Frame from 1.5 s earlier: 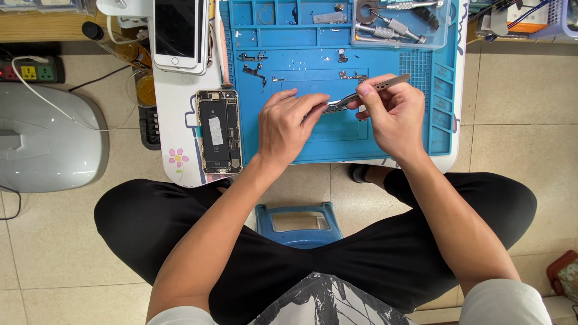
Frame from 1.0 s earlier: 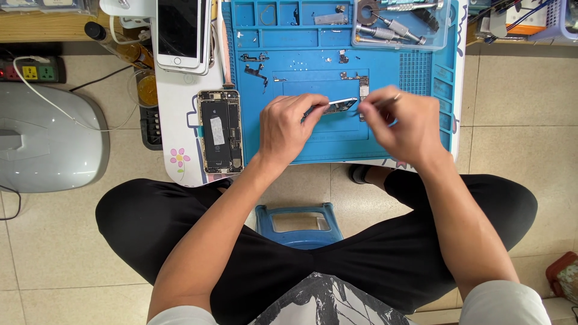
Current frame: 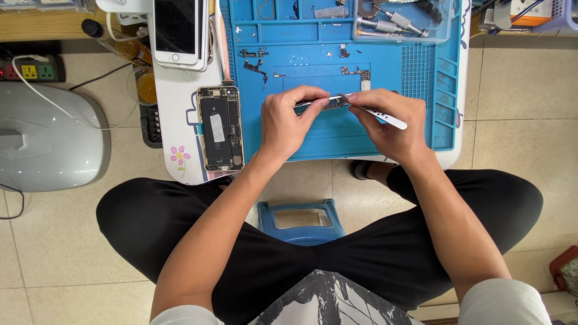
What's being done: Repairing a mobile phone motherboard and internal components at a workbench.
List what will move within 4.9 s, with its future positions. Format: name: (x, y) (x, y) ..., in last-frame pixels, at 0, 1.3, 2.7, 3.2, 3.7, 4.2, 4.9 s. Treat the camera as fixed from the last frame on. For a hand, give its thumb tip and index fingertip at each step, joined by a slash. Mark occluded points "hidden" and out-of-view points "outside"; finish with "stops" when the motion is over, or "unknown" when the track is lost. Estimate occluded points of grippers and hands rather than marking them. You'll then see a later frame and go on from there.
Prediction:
curved metal tweezers: (375, 113) (365, 116) (352, 117) (349, 118) (348, 119) (347, 118) (364, 119)
left hand: (325, 99)/(327, 95) (324, 100)/(325, 95) (312, 111)/(315, 101) stops
right hand: (350, 105)/(346, 103) (342, 105)/(338, 107) (338, 110)/(336, 110) (334, 112)/(332, 113) (334, 112)/(333, 113) (334, 112)/(333, 113) (347, 112)/(346, 113)

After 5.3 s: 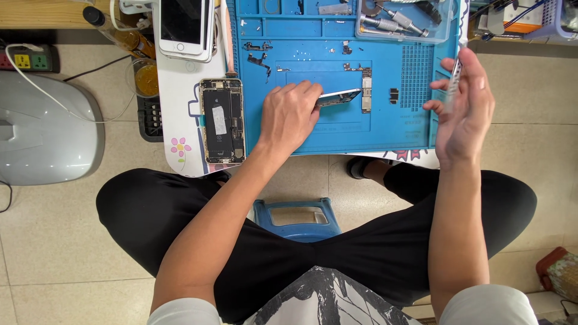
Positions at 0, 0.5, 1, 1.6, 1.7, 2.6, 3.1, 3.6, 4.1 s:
curved metal tweezers: (454, 79) (428, 92) (429, 101) stops
silver precision screwdriver: (404, 22) (404, 22) (404, 22) (424, 11) (431, 22) (348, 92) stops
right hand: (476, 78)/(462, 48) (430, 97)/(437, 95) (432, 37)/(430, 35) (432, 14)/(434, 6) (434, 21)/(435, 18) (340, 90)/(344, 93) stops

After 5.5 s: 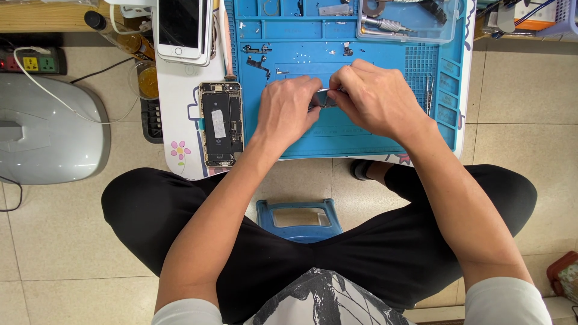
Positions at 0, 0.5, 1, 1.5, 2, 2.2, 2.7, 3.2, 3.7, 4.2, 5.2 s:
right hand: (336, 89)/(341, 89) (334, 90)/(342, 87) (334, 91)/(342, 89) (336, 90)/(343, 87) (335, 90)/(342, 89) (335, 91)/(341, 89) (332, 88)/(334, 87) (332, 85)/(331, 80) (322, 81)/(324, 77) (326, 80)/(329, 77) (325, 86)/(322, 75)

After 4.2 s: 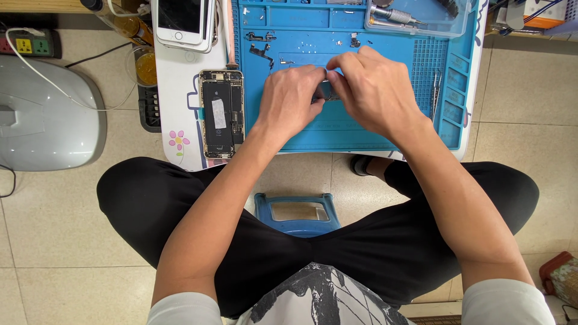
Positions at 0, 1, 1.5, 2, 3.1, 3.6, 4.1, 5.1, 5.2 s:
white phone screen assembly: (325, 90) (326, 91) (332, 90) stops
curved metal tweezers: (435, 96) (435, 96) (435, 96) (435, 96) (435, 96) (449, 89) outside outside outside
silver precision screwdriver: hidden hidden hidden (400, 69) (420, 7) stops
left hand: (316, 94)/(318, 88) (315, 93)/(318, 88) (312, 95)/(323, 87) (305, 89)/(321, 82) (308, 86)/(319, 84) (318, 97)/(322, 87) (319, 100)/(323, 87) stops
right hand: (334, 71)/(337, 68) (333, 77)/(330, 65) (351, 98)/(346, 95) (390, 72)/(388, 64) (454, 25)/(456, 27) (441, 78)/(451, 80) outside (348, 11)/(352, 3) (349, 11)/(351, 4)

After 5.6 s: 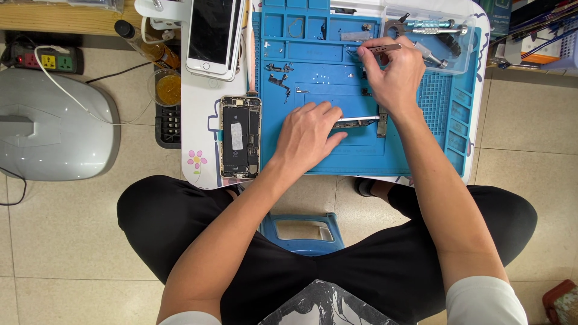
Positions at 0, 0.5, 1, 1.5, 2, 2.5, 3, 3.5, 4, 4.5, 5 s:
white phone screen assembly: (348, 123) (352, 122) (357, 121) (360, 123) (359, 123) (359, 122) (357, 124) (357, 124) (356, 122) stops
curved metal tweezers: (377, 49) (386, 54) (424, 127) (440, 129) (465, 135) (440, 147) (437, 145) (432, 148) (444, 152) (381, 148) (378, 147)
left hand: (340, 132)/(335, 118) (348, 111)/(341, 108) (355, 111)/(357, 102) (353, 117)/(359, 115) (353, 117)/(357, 115) (353, 116)/(356, 114) (352, 116)/(358, 114) (353, 116)/(358, 113) (351, 109)/(353, 113) (346, 104)/(347, 116) (347, 107)/(347, 119)
right hand: (362, 50)/(366, 43) (370, 48)/(371, 45) (383, 111)/(380, 112) (382, 114)/(378, 113) (388, 114)/(392, 110) (377, 127)/(375, 126) (376, 124)/(374, 125) (374, 125)/(370, 128) (382, 132)/(384, 128) (349, 132)/(349, 129) (348, 131)/(349, 130)

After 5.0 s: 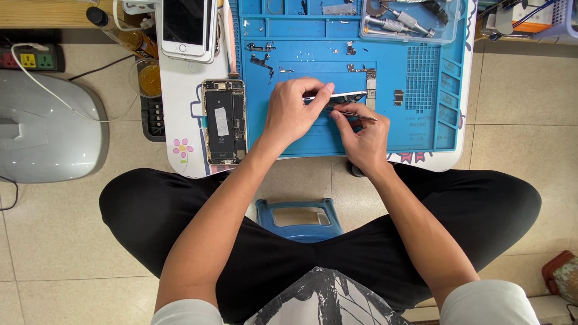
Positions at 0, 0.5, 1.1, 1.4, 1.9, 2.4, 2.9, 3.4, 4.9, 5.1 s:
white phone screen assembly: (336, 98) (338, 99) (331, 99) (330, 100) (331, 100) (328, 102) (330, 100) (327, 101) (317, 100) (316, 100)
curved metal tweezers: (354, 116) (364, 117) (438, 103) (422, 106) (424, 101) stops
silver precision screwdriver: (409, 22) (409, 22) (409, 22) (409, 22) (409, 22) (407, 17) (427, 10) (360, 107) (336, 92) (335, 91)
left hand: (330, 83)/(332, 96) (331, 82)/(332, 94) (310, 111)/(325, 92) (303, 107)/(319, 92) (302, 108)/(319, 93) (298, 102)/(317, 92) (303, 108)/(317, 92) (301, 107)/(318, 87) (307, 104)/(312, 101) (308, 103)/(312, 102)
right hand: (335, 109)/(335, 108) (346, 112)/(345, 112) (427, 102)/(432, 82) (409, 117)/(421, 91) (417, 46)/(418, 39) (417, 23)/(419, 11) (435, 12)/(434, 1) (362, 101)/(359, 99) (333, 88)/(334, 93) (332, 89)/(335, 93)

